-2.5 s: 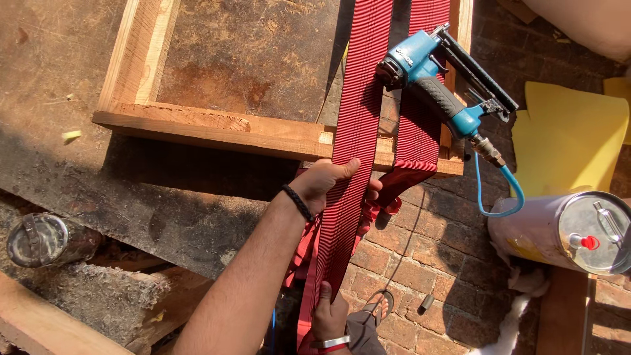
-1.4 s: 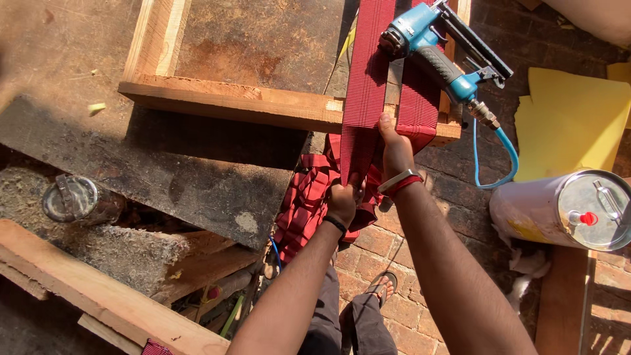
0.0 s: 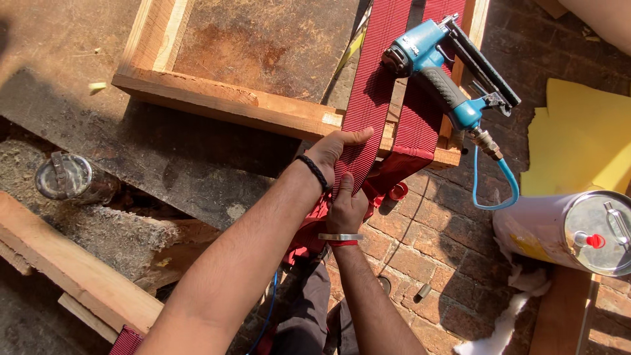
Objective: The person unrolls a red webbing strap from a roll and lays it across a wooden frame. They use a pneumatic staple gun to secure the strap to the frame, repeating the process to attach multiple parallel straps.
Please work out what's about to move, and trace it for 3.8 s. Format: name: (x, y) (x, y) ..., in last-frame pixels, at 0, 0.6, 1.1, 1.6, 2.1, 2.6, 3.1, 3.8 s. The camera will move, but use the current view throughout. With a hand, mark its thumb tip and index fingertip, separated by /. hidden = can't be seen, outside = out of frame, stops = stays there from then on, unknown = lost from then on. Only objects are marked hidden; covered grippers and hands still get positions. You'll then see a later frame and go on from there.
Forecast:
blue pneumatic staple gun: (446, 76) (446, 76) (449, 58) (414, 183) (393, 176) (368, 156) (374, 153) (384, 158)
red webbing strap: (371, 94) (377, 77) (393, 30) (394, 62) stops
left hand: (370, 126)/(370, 137) (369, 154)/(374, 160) (378, 153)/(374, 165) (390, 159)/(383, 176) (387, 167)/(381, 177) (384, 170)/(383, 183) (382, 165)/(383, 179) (389, 165)/(386, 180)
right hand: (350, 170)/(334, 190) (343, 177)/(340, 194) (422, 108)/(461, 52) (400, 200)/(401, 191) (384, 199)/(387, 190) (373, 189)/(376, 183) (382, 190)/(389, 188) (395, 200)/(398, 194)

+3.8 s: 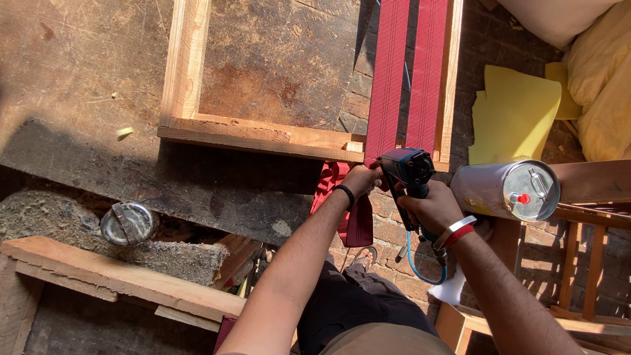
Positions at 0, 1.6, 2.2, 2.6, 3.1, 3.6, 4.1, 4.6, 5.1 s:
blue pneumatic staple gun: (407, 184) (366, 25) (385, 41) (401, 54) (421, 70) stops
red webbing strap: (386, 89) (451, 17) stops
left hand: (384, 168)/(383, 180) (370, 141)/(348, 123) (355, 157)/(345, 129) (352, 160)/(351, 129) (357, 206)/(358, 166) unknown
right hand: (400, 200)/(400, 194) (350, 69)/(334, 35) unknown

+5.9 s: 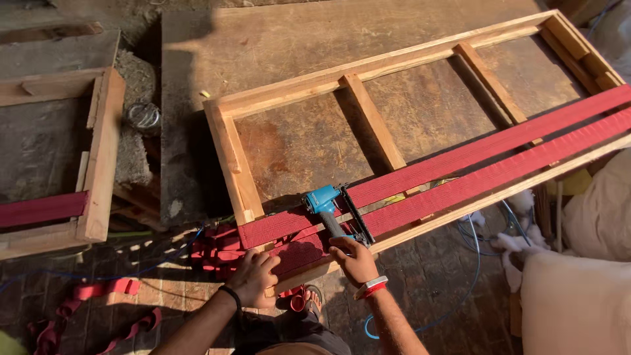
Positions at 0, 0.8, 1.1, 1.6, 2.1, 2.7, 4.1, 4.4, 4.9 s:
left hand: (269, 300)/(265, 285) (151, 341)/(153, 335) outside outside outside outside outside outside outside
right hand: (333, 248)/(332, 240) (234, 252)/(228, 246) (192, 275)/(190, 269) (52, 324)/(48, 318) outside outside unknown

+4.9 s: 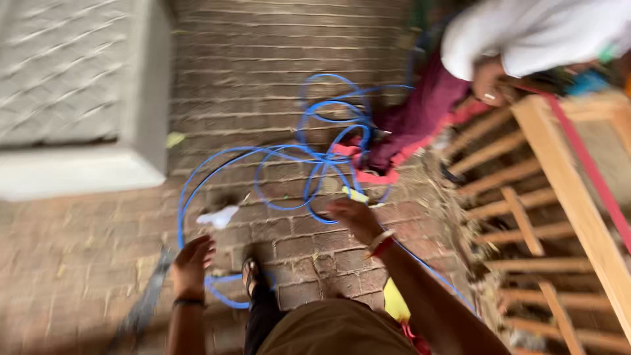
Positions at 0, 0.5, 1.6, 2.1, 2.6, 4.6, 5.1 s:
left hand: (204, 246)/(207, 240) (194, 188)/(201, 184) (235, 58)/(237, 60) (326, 114)/(329, 116) (439, 199)/(440, 202) outside outside
right hand: (334, 218)/(327, 211) (308, 198)/(307, 194) (339, 81)/(339, 78) (389, 201)/(391, 200) outside unknown

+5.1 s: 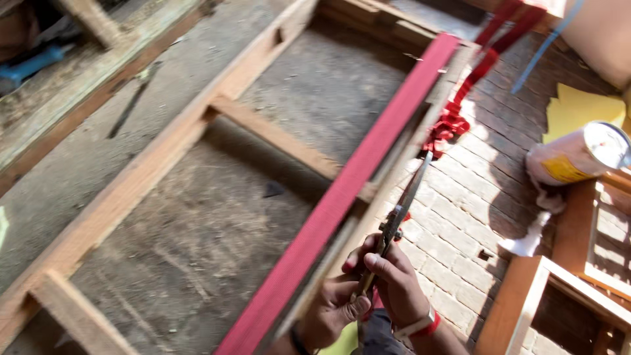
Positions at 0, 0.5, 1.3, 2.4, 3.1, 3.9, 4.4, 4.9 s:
red webbing strap: (501, 20) (501, 20) (501, 20) (501, 20) (501, 20) outside outside outside
loose lengths of red webbing: (447, 128) (447, 128) (447, 128) (410, 119) (410, 117) (417, 112) stops
large metal scissors: (392, 227) (630, 210) (629, 49) (546, 13) (546, 9) (547, 11) (543, 12) outside
left hand: (364, 299)/(367, 305) (548, 209)/(536, 203) (536, 78)/(529, 79) (477, 55)/(464, 61) (480, 52)/(463, 61) (459, 32)/(435, 36) (455, 38)/(449, 45) (461, 38)/(450, 49)
right hand: (374, 256)/(366, 243) (518, 253)/(523, 239) (582, 112)/(578, 128) (527, 62)/(525, 70) (529, 58)/(533, 67) (537, 57)/(534, 69) (543, 55)/(541, 66) (510, 44)/(512, 56)

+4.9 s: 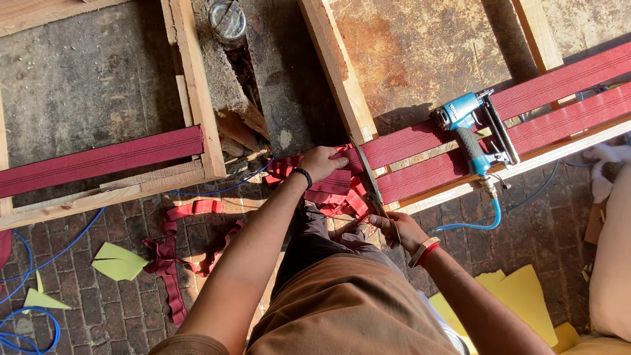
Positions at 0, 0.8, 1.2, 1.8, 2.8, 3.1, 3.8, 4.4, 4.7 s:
blue pneumatic staple gun: (474, 131) (474, 131) (474, 131) (474, 131) outside outside outside outside outside
red webbing strap: (513, 102) (602, 73) stops
loose lengths of red webbing: (325, 182) (315, 180) (295, 174) (336, 132) outside outside outside outside outside
large metal scissors: (377, 195) (353, 167) (296, 58) (300, 47) hidden hidden hidden hidden hidden
left hand: (350, 160)/(342, 158) (324, 158)/(318, 168) (294, 149)/(296, 159) (344, 87)/(342, 101) outside outside outside outside outside
right hand: (372, 217)/(376, 228) (350, 187)/(357, 201) (297, 88)/(304, 96) (424, 182)/(427, 178) (628, 201)/outside outside outside outside outside

